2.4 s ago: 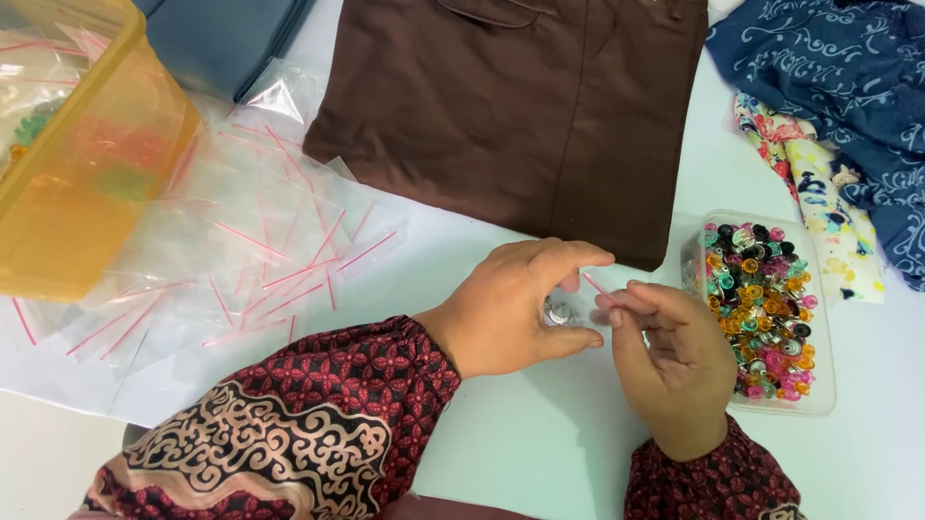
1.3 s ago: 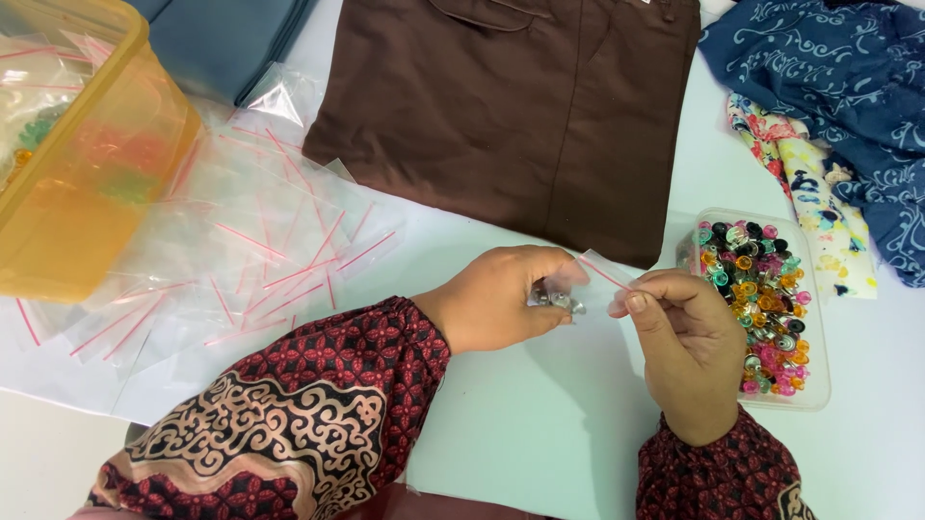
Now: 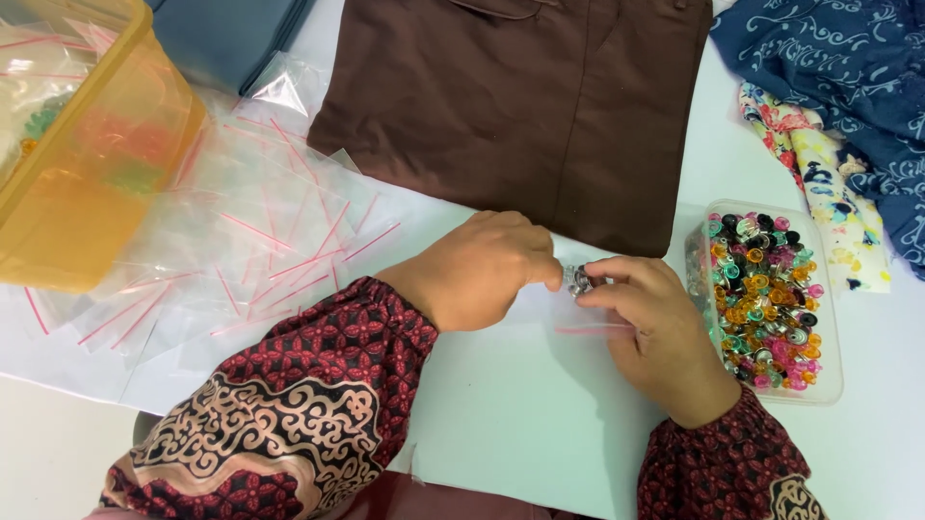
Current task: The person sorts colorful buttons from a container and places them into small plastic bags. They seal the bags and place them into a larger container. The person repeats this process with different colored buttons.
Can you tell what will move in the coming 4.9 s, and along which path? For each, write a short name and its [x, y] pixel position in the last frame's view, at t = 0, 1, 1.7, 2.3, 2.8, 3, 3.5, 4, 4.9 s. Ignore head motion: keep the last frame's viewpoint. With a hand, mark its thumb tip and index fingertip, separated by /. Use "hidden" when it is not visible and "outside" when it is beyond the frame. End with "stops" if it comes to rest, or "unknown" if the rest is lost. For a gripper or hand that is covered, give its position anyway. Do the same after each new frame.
small zip bag of silver buttons: [590, 296] [570, 315] [571, 318] [567, 320] [576, 309] stops
left hand: [518, 274]/[547, 292] [540, 304]/[540, 303] [537, 297]/[540, 295] [535, 308]/[541, 309] [551, 309]/[537, 329] [544, 310]/[539, 332] [555, 328]/[557, 335] [547, 365]/[563, 342] [518, 402]/[561, 347]
right hand: [617, 300]/[582, 299] [596, 307]/[580, 299] [595, 297]/[580, 283] [587, 323]/[580, 309] [589, 326]/[584, 311] [587, 327]/[582, 312] [608, 337]/[595, 311] [592, 353]/[578, 335] [604, 356]/[573, 348]

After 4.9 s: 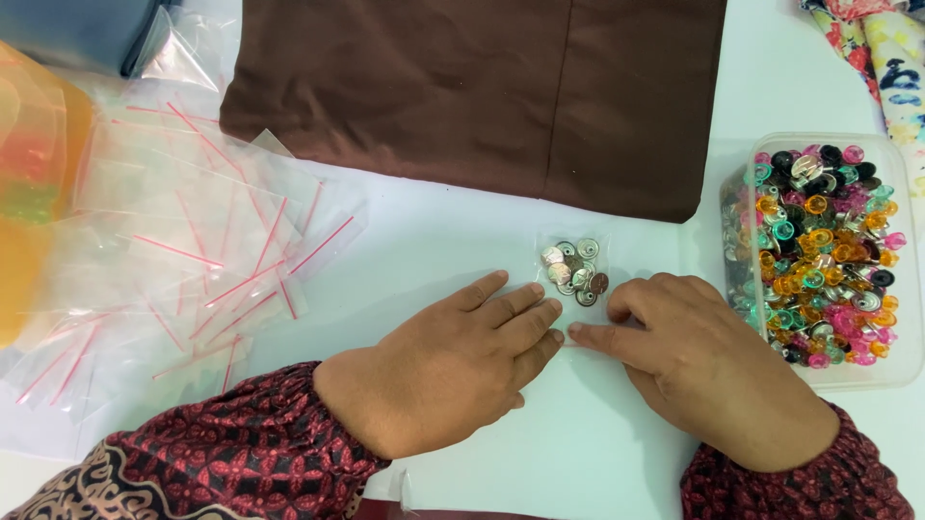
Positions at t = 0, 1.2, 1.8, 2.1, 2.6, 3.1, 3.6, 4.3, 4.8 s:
small zip bag of silver buttons: [574, 286] [574, 285] [568, 303] [563, 293] [573, 300] [575, 326] [570, 262] [555, 261] [554, 270]
left hand: [515, 401]/[560, 335] [511, 359]/[536, 345] [537, 328]/[546, 321] [523, 305]/[534, 285] [538, 354]/[541, 334] [562, 344]/[585, 297] [570, 307]/[571, 270] [549, 311]/[550, 243] [559, 307]/[567, 275]
right hand: [613, 341]/[575, 336] [630, 322]/[597, 311] [592, 330]/[609, 259] [593, 321]/[600, 263] [580, 379]/[582, 357] [648, 345]/[630, 353] [578, 332]/[598, 232] [569, 314]/[589, 226] [563, 307]/[583, 231]

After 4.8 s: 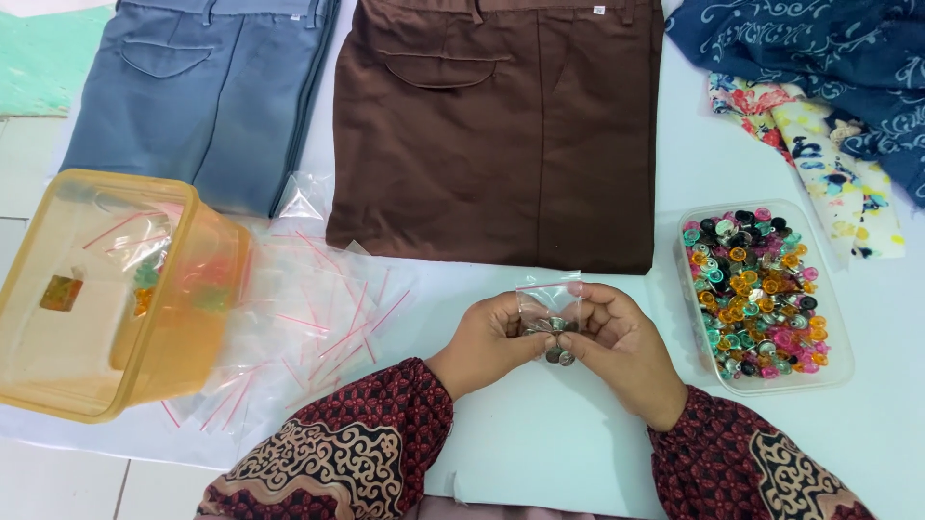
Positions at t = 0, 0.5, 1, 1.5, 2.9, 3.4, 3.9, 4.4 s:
small zip bag of silver buttons: [551, 318] [546, 327] [546, 337] [548, 336] [545, 345] [383, 414] [26, 294] [117, 297]
left hand: [557, 344]/[560, 321] [548, 337]/[553, 319] [540, 325]/[549, 313] [547, 328]/[560, 323] [518, 325]/[526, 337] [351, 411]/[378, 394] [32, 249]/[42, 238] [95, 277]/[112, 277]
right hand: [560, 343]/[568, 288] [555, 330]/[563, 311] [561, 322]/[564, 321] [567, 328]/[565, 319] [609, 317]/[605, 316] [436, 382]/[432, 374] [71, 263]/[45, 237] [144, 239]/[150, 221]

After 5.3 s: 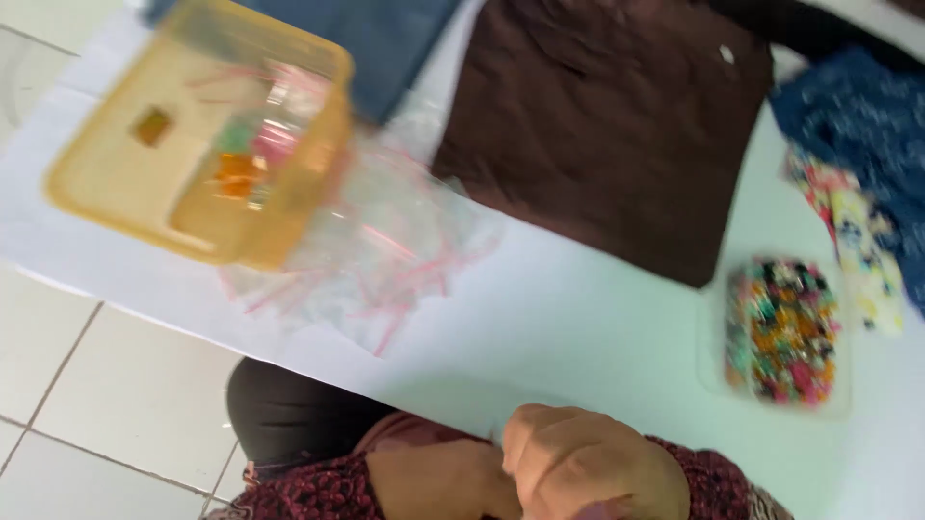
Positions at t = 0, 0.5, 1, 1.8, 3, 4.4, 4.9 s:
left hand: outside/[488, 514] outside/[688, 517] [797, 440]/[796, 431] [744, 419]/[783, 405] [738, 416]/[782, 403] [748, 380]/[763, 363] [754, 351]/[769, 332]

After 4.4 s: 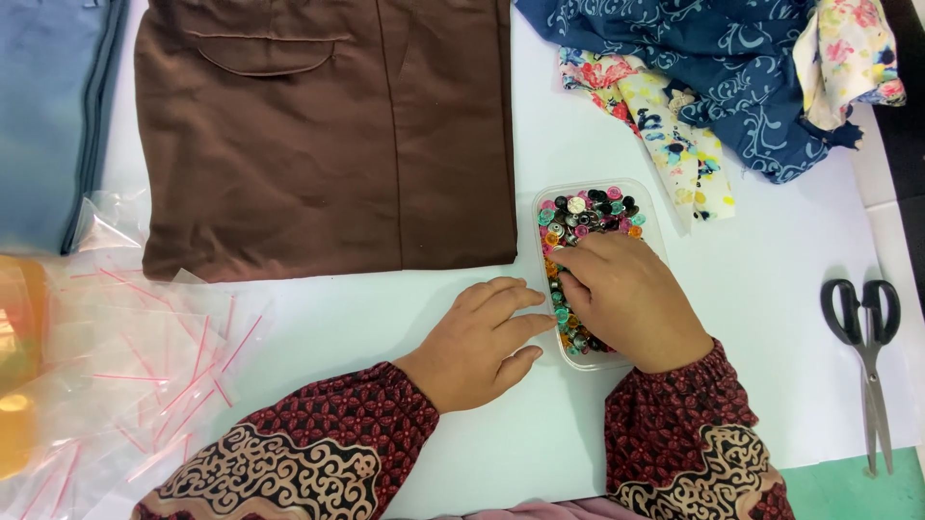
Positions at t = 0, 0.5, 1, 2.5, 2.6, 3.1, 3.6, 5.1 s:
teal button: hidden [546, 278] hidden hidden hidden hidden hidden [434, 346]
left hand: [539, 348]/[549, 322] [522, 321]/[531, 293] [425, 361]/[417, 355] [560, 306]/[566, 283] [555, 309]/[560, 284] [549, 302]/[557, 288] [551, 293]/[550, 284] [409, 359]/[407, 353]
right hand: [563, 269]/[556, 258] [543, 283]/[539, 270] [432, 363]/[428, 356] [608, 282]/[585, 274] [596, 288]/[579, 277] [586, 277]/[585, 265] [554, 292]/[550, 284] [441, 367]/[443, 360]

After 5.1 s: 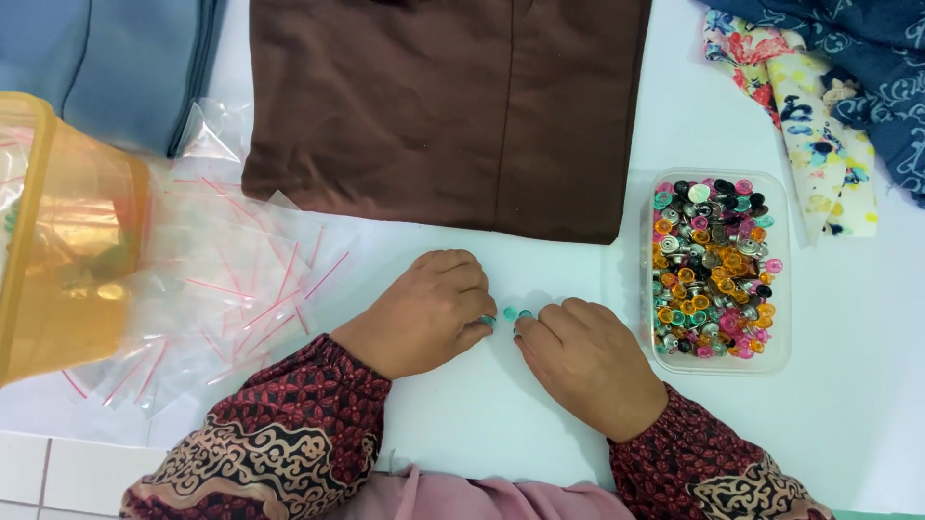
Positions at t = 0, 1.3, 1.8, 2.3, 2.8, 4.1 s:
teal button: hidden hidden [628, 296] [521, 312] [519, 316] hidden
left hand: [489, 321]/[488, 315] [616, 313]/[649, 282] [616, 300]/[626, 286] [487, 295]/[494, 281] [492, 299]/[502, 291] [633, 341]/[663, 307]
right hand: [520, 336]/[524, 330] [662, 290]/[659, 280] [624, 296]/[635, 290] [523, 314]/[520, 305] [534, 303]/[521, 295] [665, 310]/[678, 326]

